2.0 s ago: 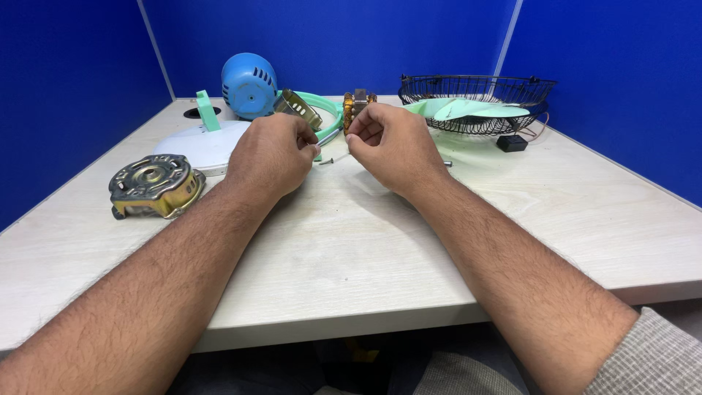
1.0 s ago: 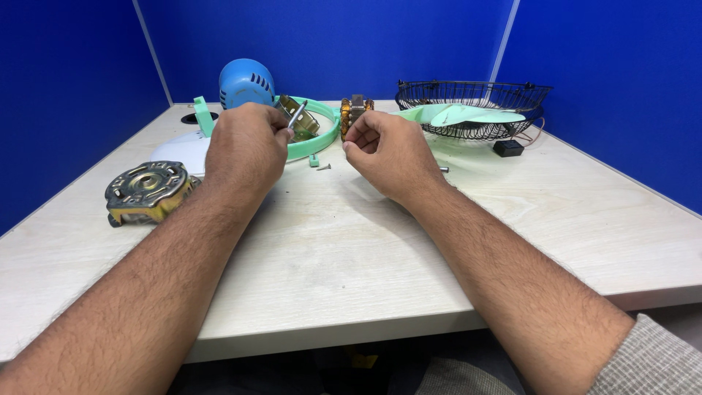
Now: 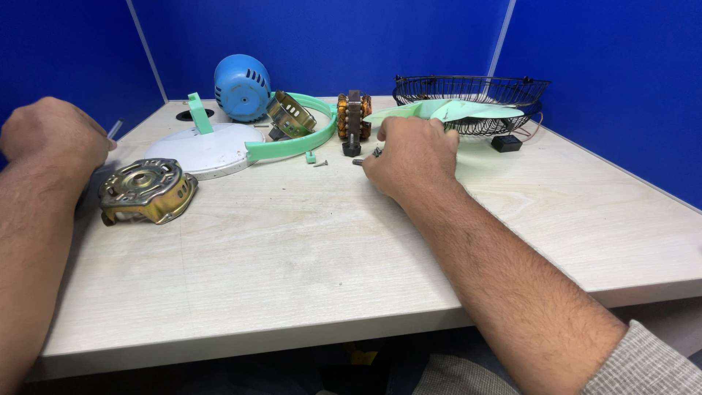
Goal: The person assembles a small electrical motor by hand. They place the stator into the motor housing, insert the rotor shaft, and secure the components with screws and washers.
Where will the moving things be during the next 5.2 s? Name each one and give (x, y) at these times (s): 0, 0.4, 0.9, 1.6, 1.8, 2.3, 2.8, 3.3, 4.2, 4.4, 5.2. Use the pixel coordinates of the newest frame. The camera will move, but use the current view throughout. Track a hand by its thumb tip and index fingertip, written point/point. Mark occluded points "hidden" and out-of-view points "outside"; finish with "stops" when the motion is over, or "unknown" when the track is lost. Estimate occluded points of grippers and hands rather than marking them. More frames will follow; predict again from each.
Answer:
black-handled screwdriver: (110, 136) (124, 154) (79, 191) stops
brass-colored motor housing cup with bearing: (291, 115) (291, 115) (291, 115) (296, 119) (294, 119) (299, 104) (326, 136) (330, 158) (326, 165) (330, 166) (332, 168)
rotor with steel shaft: (360, 162) (379, 163) (379, 161) (380, 166) (380, 166) (386, 159) (387, 159) (385, 154) (393, 91) (369, 102) (344, 126)
left hand: (108, 149)/(89, 142) (125, 161)/(101, 157) (232, 117)/(223, 113) (285, 140)/(285, 120) (287, 144)/(280, 130) (295, 125)/(285, 114) (306, 146)/(301, 134) (298, 132)/(313, 138) (313, 136)/(326, 135) stops
right hand: (372, 168)/(386, 146) (383, 171)/(387, 166) (384, 173)/(389, 167) (384, 175)/(388, 170) (384, 175)/(388, 170) (380, 170)/(388, 165) (380, 170)/(389, 165) (381, 163)/(389, 160) (402, 68)/(405, 64) (377, 77)/(382, 73) (345, 100)/(353, 99)

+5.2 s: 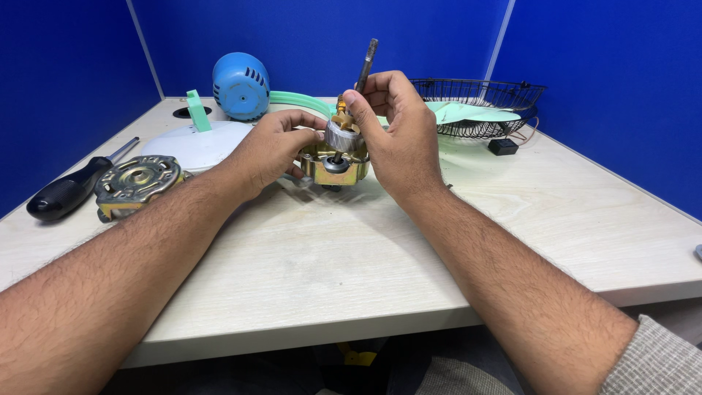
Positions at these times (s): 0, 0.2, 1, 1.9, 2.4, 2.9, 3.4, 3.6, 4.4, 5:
brass-colored motor housing cup with bearing: (335, 163) (335, 164) (334, 164) (332, 163) (332, 164) (332, 162) (335, 162) (335, 162) (332, 165) (321, 155)
rotor with steel shaft: (348, 122) (348, 123) (345, 125) (342, 121) (335, 128) (338, 132) (339, 132) (339, 132) (334, 135) (319, 127)
left hand: (319, 132)/(325, 132) (317, 124)/(327, 132) (313, 118)/(328, 131) (306, 112)/(324, 135) (308, 115)/(323, 139) (308, 116)/(323, 139) (302, 122)/(321, 136) (300, 122)/(319, 136) (308, 123)/(317, 141) (303, 119)/(308, 144)
right hand: (350, 96)/(357, 95) (348, 97)/(357, 96) (347, 100)/(354, 99) (339, 103)/(344, 116) (330, 110)/(341, 118) (346, 92)/(339, 107) (381, 103)/(375, 130) (378, 112)/(368, 125) (375, 114)/(371, 131) (380, 126)/(381, 129)

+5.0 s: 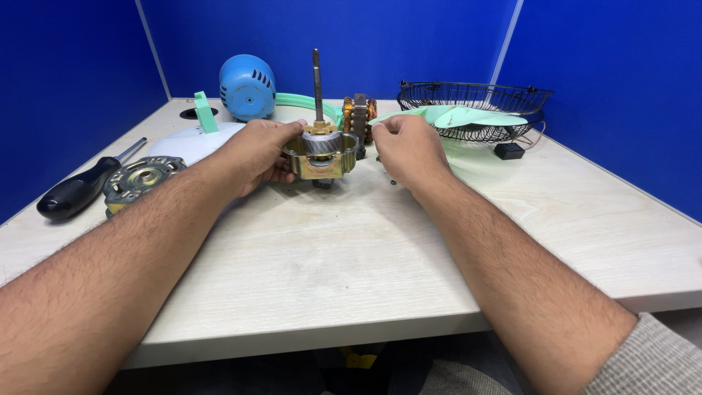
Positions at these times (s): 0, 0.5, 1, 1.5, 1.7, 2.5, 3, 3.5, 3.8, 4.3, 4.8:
stator with copper windings: (359, 118) (357, 117) (358, 118) (358, 118) (358, 118) (358, 118) (358, 118) (359, 117) (360, 118) (365, 124) (371, 126)
mint green fan blade: (450, 116) (439, 103) (462, 111) (476, 109) (488, 123) (493, 124) (491, 131) stops
right hand: (382, 129)/(383, 132) (357, 119)/(366, 108) (382, 107)/(409, 86) (430, 89)/(444, 67) (413, 95)/(434, 81) (388, 119)/(407, 105) (373, 129)/(383, 109) (358, 136)/(372, 89) (364, 133)/(363, 101) (358, 139)/(372, 106) (357, 136)/(385, 90)

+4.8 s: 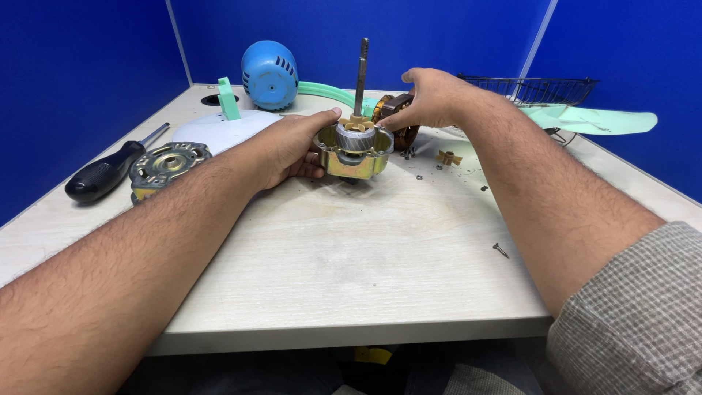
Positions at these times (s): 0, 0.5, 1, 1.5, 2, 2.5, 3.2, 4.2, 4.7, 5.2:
brass-colored motor housing cup with bearing: (353, 155) (352, 153) (351, 155) (352, 154) (353, 154) (353, 154) (352, 153) (367, 158) (370, 163) (362, 151)
rotor with steel shaft: (356, 124) (355, 124) (354, 125) (355, 125) (356, 125) (357, 125) (355, 124) (371, 127) (375, 130) (366, 122)
stator with copper windings: (396, 120) (406, 110) (415, 77) (430, 26) (477, 36) (483, 32) (475, 36) (433, 37) (404, 43) (384, 45)
left hand: (336, 111)/(337, 140) (335, 108)/(337, 138) (334, 111)/(337, 140) (334, 110)/(338, 141) (333, 111)/(335, 143) (334, 112)/(337, 143) (333, 110)/(335, 146) (346, 113)/(349, 146) (348, 116)/(353, 147) (333, 114)/(339, 141)
right hand: (381, 129)/(412, 83) (387, 109)/(425, 107) outside (447, 12)/(466, 9) (533, 23)/(442, 45) (546, 7)/(452, 11) (532, 18)/(452, 47) (482, 18)/(415, 29) (457, 26)/(406, 43) (417, 38)/(395, 45)

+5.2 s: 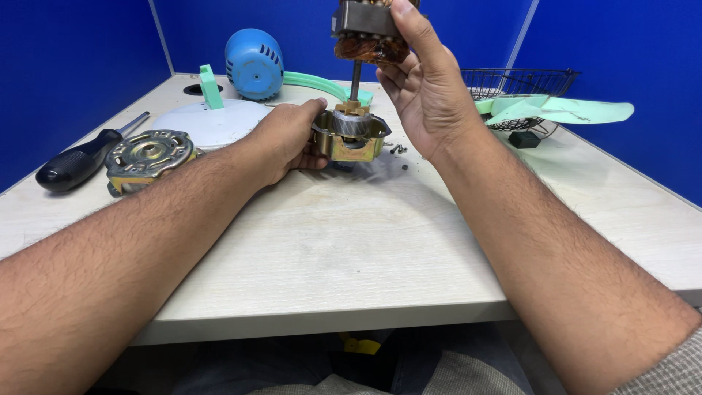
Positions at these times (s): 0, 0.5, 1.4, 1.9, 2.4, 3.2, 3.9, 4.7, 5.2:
brass-colored motor housing cup with bearing: (350, 139) (350, 141) (348, 146) (348, 148) (354, 147) (349, 150) (347, 153) stops
rotor with steel shaft: (353, 110) (353, 114) (355, 74) (350, 94) (361, 91) (358, 97) (354, 99) (337, 99) (342, 100)
stator with copper windings: (371, 27) (353, 59) (343, 97) (347, 115) (358, 111) (354, 117) (351, 117) (337, 119) (342, 119)
left hand: (320, 101)/(326, 129) (321, 97)/(331, 130) (303, 83)/(333, 125) (298, 72)/(335, 125) (313, 93)/(331, 130) (306, 85)/(325, 129) (313, 66)/(335, 123) (314, 85)/(338, 113) (319, 85)/(337, 118)
right hand: (405, 20)/(383, 29) (366, 48)/(362, 48) (350, 87)/(355, 77) (354, 126)/(366, 77) (365, 120)/(372, 76) (371, 128)/(368, 81) (367, 142)/(361, 77) (380, 89)/(361, 97) (397, 80)/(386, 129)

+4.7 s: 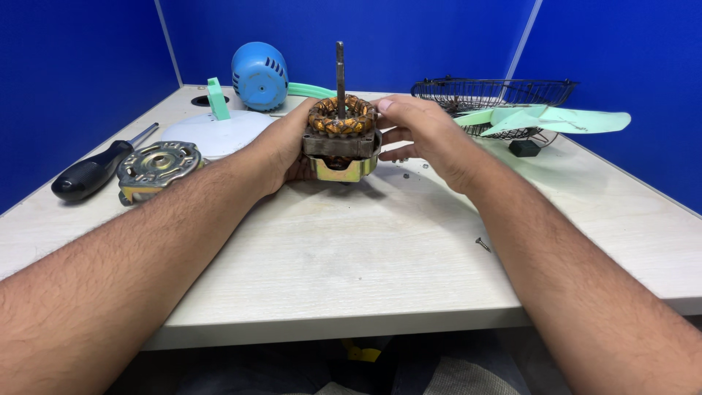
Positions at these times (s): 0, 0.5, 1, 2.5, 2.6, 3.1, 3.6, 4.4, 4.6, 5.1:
mint green fan blade: (520, 118) (520, 118) (520, 118) (520, 118) (520, 118) (520, 118) (520, 118) (520, 118) (520, 118) (538, 114)
left hand: (320, 99)/(342, 125) (324, 99)/(342, 130) (333, 98)/(344, 130) (323, 99)/(337, 142) (322, 99)/(335, 143) (319, 102)/(330, 145) (326, 103)/(338, 145) stops
right hand: (383, 103)/(365, 110) (399, 94)/(389, 140) (390, 108)/(382, 143) (388, 115)/(379, 142) (389, 113)/(377, 136) (390, 111)/(379, 138) (409, 92)/(400, 144) (398, 119)/(392, 118) (406, 127)/(396, 113) (434, 117)/(479, 87)

